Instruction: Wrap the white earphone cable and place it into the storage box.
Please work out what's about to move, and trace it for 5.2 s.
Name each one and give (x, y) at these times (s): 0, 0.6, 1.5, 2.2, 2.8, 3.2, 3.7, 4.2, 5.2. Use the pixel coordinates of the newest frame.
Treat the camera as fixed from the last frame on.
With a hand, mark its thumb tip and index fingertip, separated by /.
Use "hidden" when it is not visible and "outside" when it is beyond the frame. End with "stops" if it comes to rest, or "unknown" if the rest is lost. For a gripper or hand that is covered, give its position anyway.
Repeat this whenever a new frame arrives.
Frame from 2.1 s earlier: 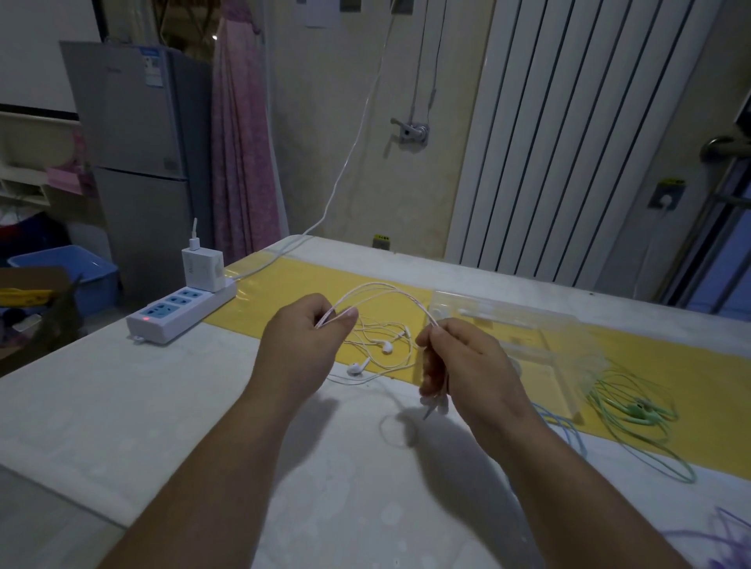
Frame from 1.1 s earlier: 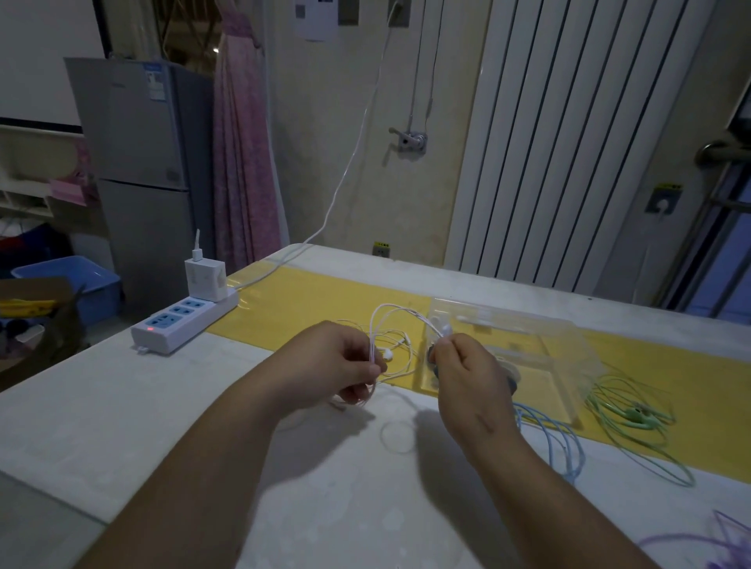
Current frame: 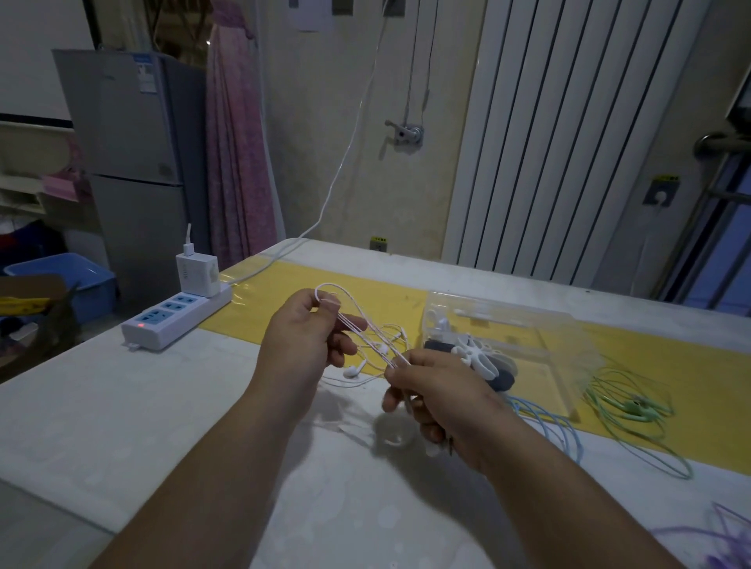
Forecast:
white earphones with pinkish remote: (370, 337) (372, 347) (359, 346) (359, 339) (364, 323) (361, 322) (351, 331) (355, 358) (371, 379)
left hand: (328, 298)/(339, 307) (319, 310)/(325, 322) (294, 294)/(306, 319) (291, 298)/(297, 322) (301, 308)/(303, 317) (301, 311)/(304, 319) (267, 293)/(268, 307) (277, 278)/(295, 284) (303, 294)/(315, 323)
right hand: (386, 371)/(390, 385) (397, 362)/(403, 394) (395, 384)/(409, 408) (402, 374)/(419, 404) (403, 368)/(408, 390) (403, 363)/(417, 384) (422, 340)/(420, 376) (405, 337)/(400, 383) (414, 351)/(403, 361)

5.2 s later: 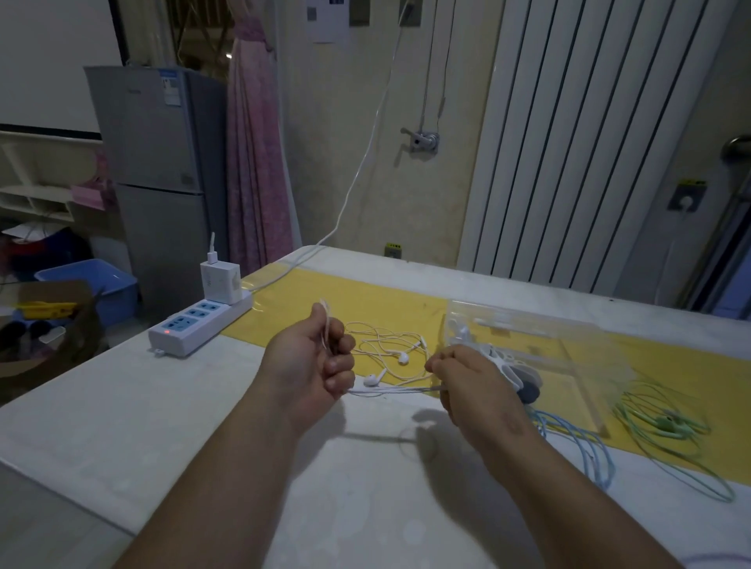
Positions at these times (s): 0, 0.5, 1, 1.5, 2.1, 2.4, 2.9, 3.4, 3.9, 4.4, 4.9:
white earphones with pinkish remote: (393, 389) (394, 412) (394, 414) (403, 407) (407, 349) (415, 356) (406, 353) (400, 351) (380, 352) (375, 350) (418, 327)
left hand: (326, 303)/(338, 332) (388, 338)/(361, 376) (397, 350)/(366, 388) (408, 352)/(380, 384) (370, 321)/(376, 316) (385, 347)/(393, 335) (379, 337)/(381, 329) (364, 339)/(377, 329) (349, 328)/(364, 317) (339, 324)/(354, 312) (353, 316)/(359, 315)
right hand: (438, 361)/(425, 371) (421, 368)/(418, 361) (412, 362)/(409, 345) (418, 366)/(422, 377) (443, 318)/(456, 364) (438, 327)/(441, 365) (439, 346)/(414, 354) (429, 352)/(408, 356) (400, 364)/(396, 399) (399, 363)/(394, 390) (443, 341)/(432, 368)

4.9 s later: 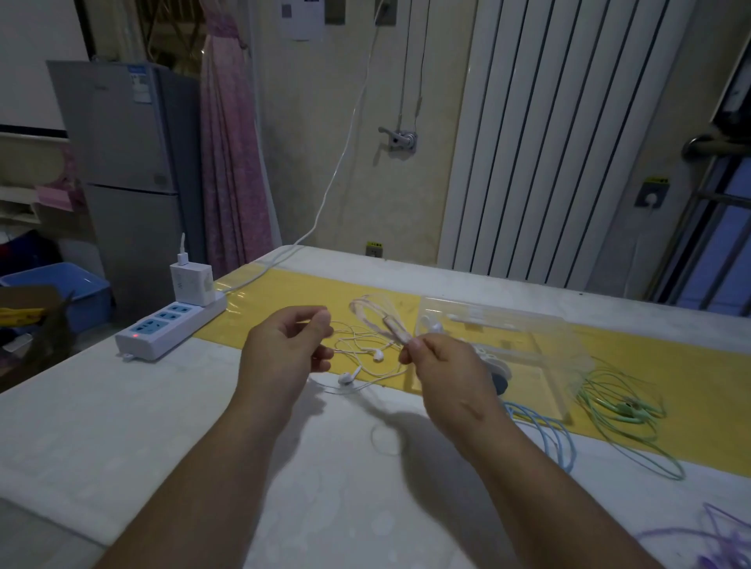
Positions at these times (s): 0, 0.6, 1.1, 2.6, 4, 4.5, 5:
white earphones with pinkish remote: (387, 324) (378, 330) (399, 370) (470, 457) (474, 452) (495, 408) (495, 408)
left hand: (324, 314)/(331, 314) (356, 316)/(377, 316) (397, 366)/(385, 360) (454, 417)/(462, 422) (442, 397)/(460, 401) (406, 381)/(409, 391) (326, 362)/(345, 343)
right hand: (412, 337)/(401, 364) (394, 339)/(380, 359) (407, 385)/(401, 368) (481, 440)/(469, 422) (508, 403)/(482, 392) (486, 388)/(465, 382) (395, 386)/(374, 362)

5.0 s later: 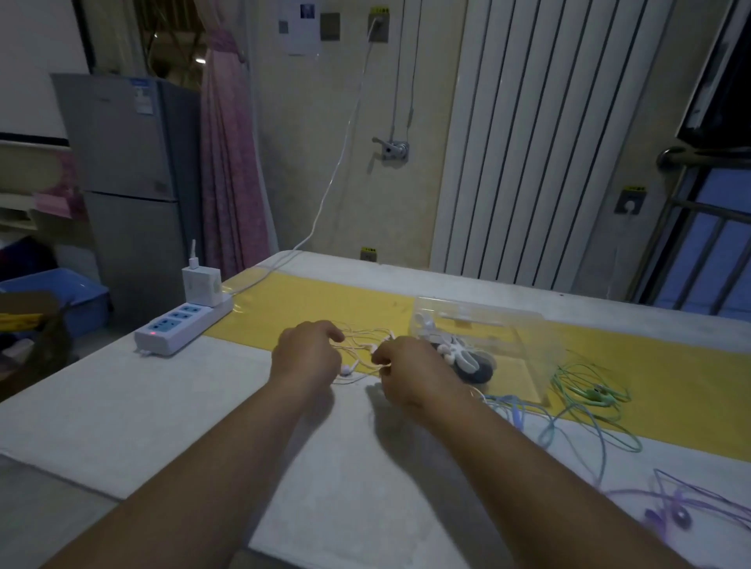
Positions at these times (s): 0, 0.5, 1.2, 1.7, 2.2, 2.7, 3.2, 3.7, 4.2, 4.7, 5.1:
white earphones with thin cable: (358, 354) (341, 338) (348, 329) (359, 331) (371, 346) (367, 341) (376, 338) (344, 317) (366, 332) (364, 336) (359, 315)
left hand: (327, 355)/(344, 338) (320, 344)/(328, 347) (298, 298)/(306, 301) (342, 343)/(351, 334) (369, 367)/(372, 356) (316, 338)/(324, 339) (359, 358)/(359, 366) (287, 287)/(298, 292) (357, 352)/(357, 362) (352, 325)/(355, 331) (309, 319)/(312, 322)
right hand: (390, 374)/(371, 354) (372, 379)/(364, 375) (408, 315)/(402, 316) (412, 314)/(407, 314) (409, 317)/(406, 310) (417, 317)/(406, 311) (411, 315)/(411, 299) (407, 314)/(397, 314) (396, 327)/(393, 329) (415, 331)/(402, 322) (453, 308)/(449, 299)

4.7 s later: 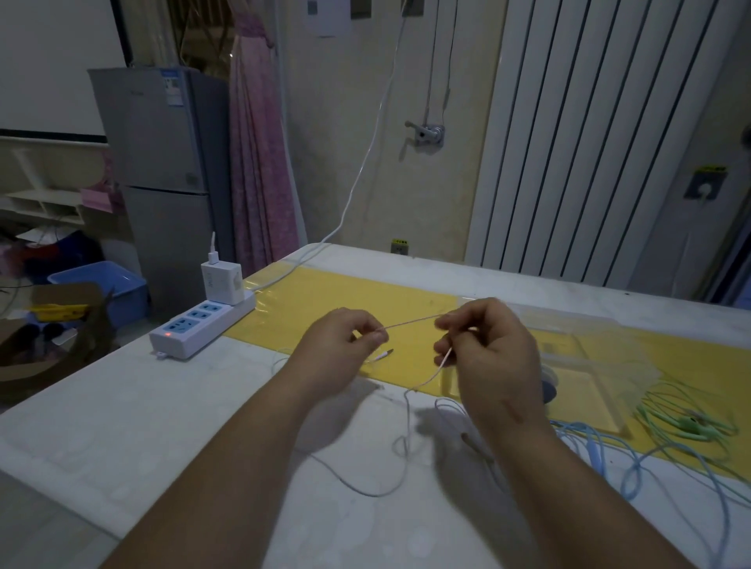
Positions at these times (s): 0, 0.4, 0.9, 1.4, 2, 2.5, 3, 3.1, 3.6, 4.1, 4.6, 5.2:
white earphones with thin cable: (408, 370) (400, 337) (383, 332) (383, 347) (382, 338) (379, 342) (392, 352) (391, 351) (386, 316) (394, 310) (394, 337) (379, 317)
left hand: (385, 331)/(389, 339) (336, 322)/(338, 326) (349, 298)/(354, 296) (361, 312)/(357, 320) (361, 311)/(368, 311) (373, 315)/(375, 321) (344, 279)/(353, 277) (347, 298)/(350, 271) (335, 297)/(350, 275) (327, 285)/(338, 256) (373, 314)/(383, 299) (305, 299)/(314, 280)
right hand: (461, 342)/(447, 331) (512, 316)/(510, 306) (467, 309)/(473, 313) (431, 337)/(418, 321) (408, 345)/(403, 331) (377, 378)/(377, 367) (418, 318)/(411, 331) (428, 311)/(421, 321) (432, 317)/(425, 341) (438, 317)/(435, 347) (425, 330)/(416, 346) (425, 329)/(416, 341)

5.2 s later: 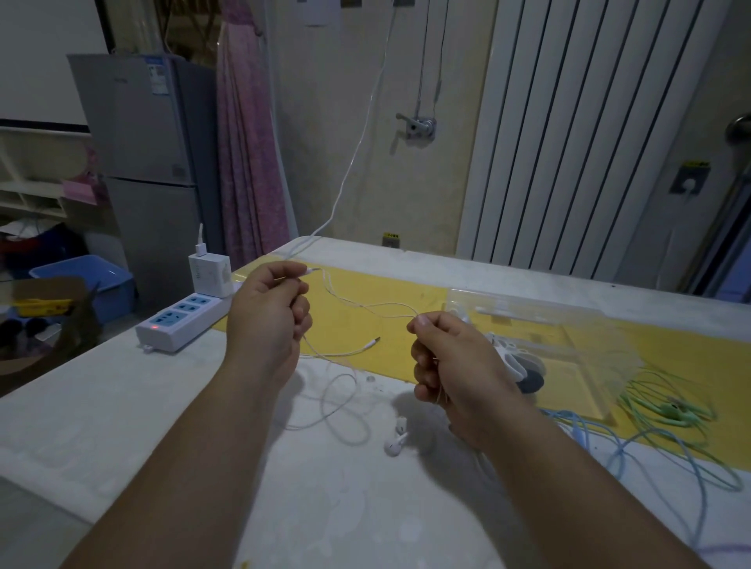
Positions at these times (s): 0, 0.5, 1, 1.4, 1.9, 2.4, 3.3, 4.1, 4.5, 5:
white earphones with thin cable: (370, 309) (356, 329) (361, 330) (373, 330) (363, 333) (376, 350) (361, 316) (370, 347) (369, 367) (385, 344)
left hand: (294, 291)/(304, 272) (323, 294)/(344, 272) (329, 301)/(350, 258) (323, 286)/(335, 256) (265, 290)/(285, 283) (375, 352)/(394, 315) (276, 294)/(269, 306) (326, 325)/(340, 320) (291, 315)/(296, 270) (395, 363)/(384, 355)
right hand: (415, 320)/(406, 332) (388, 330)/(378, 345) (371, 345)/(367, 359) (381, 337)/(372, 351) (406, 323)/(399, 338) (398, 331)/(392, 351) (416, 325)/(410, 339) (419, 325)/(418, 340) (415, 335)/(412, 347) (403, 337)/(401, 350)

